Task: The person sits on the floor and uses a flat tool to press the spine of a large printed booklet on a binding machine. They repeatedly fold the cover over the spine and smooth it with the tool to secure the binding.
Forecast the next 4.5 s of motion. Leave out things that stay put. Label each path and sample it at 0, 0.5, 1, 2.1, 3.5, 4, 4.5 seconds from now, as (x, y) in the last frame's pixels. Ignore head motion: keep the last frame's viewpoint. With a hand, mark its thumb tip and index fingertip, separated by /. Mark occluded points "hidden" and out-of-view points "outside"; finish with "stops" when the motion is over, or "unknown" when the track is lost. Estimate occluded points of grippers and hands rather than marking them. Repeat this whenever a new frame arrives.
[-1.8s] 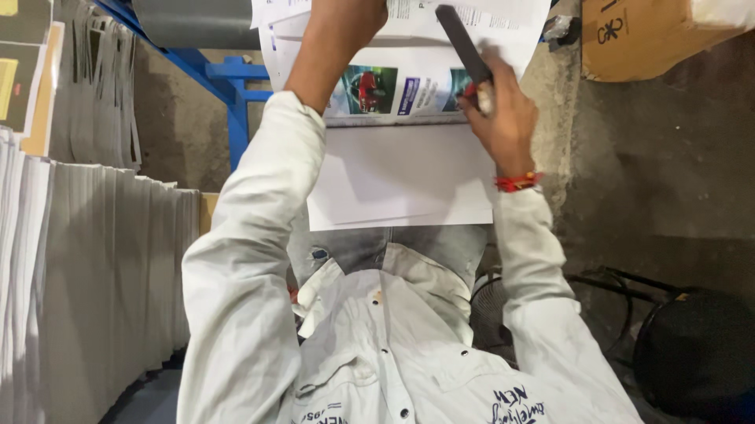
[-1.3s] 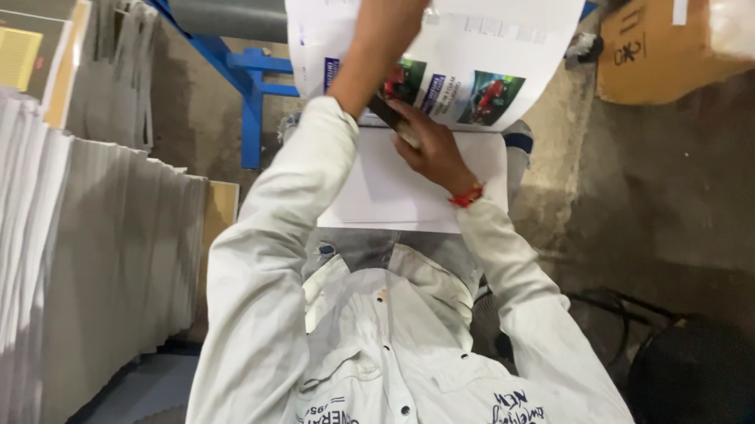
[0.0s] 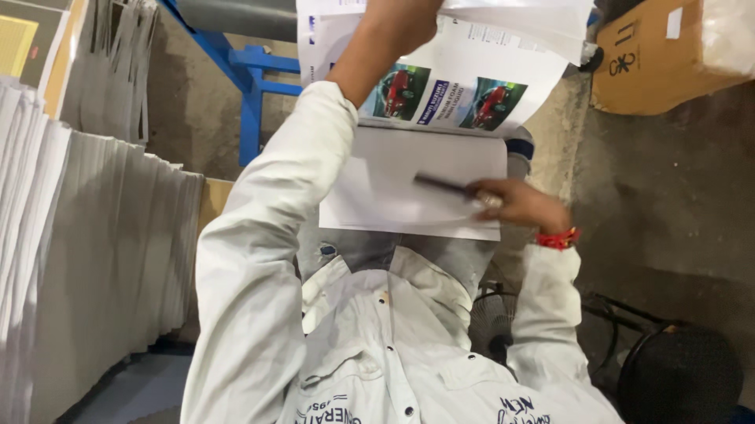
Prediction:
flat metal blade tool with wrapped handle: (458, 190) (350, 78) (421, 122) (351, 73) (484, 121) (409, 129) (507, 75)
right hand: (474, 208)/(468, 178) (373, 118)/(376, 97) (418, 138)/(421, 117) (362, 127)/(366, 98) (477, 131)/(459, 128) (420, 117)/(404, 124) (489, 100)/(496, 94)

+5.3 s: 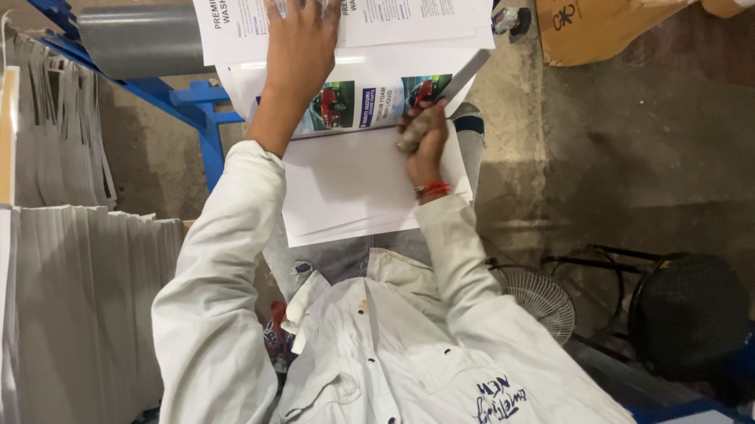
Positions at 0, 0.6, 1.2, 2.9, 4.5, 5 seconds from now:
flat metal blade tool with wrapped handle: (434, 108) (437, 103) (386, 113) (375, 100) (424, 131) (451, 88)
left hand: (320, 31)/outside (323, 31)/outside (346, 59)/outside (325, 46)/(331, 14) unknown
right hand: (444, 101)/(424, 107) (434, 103)/(411, 110) (391, 102)/(379, 124) (371, 111)/(356, 123) (433, 150)/(436, 144) (454, 91)/(432, 103)

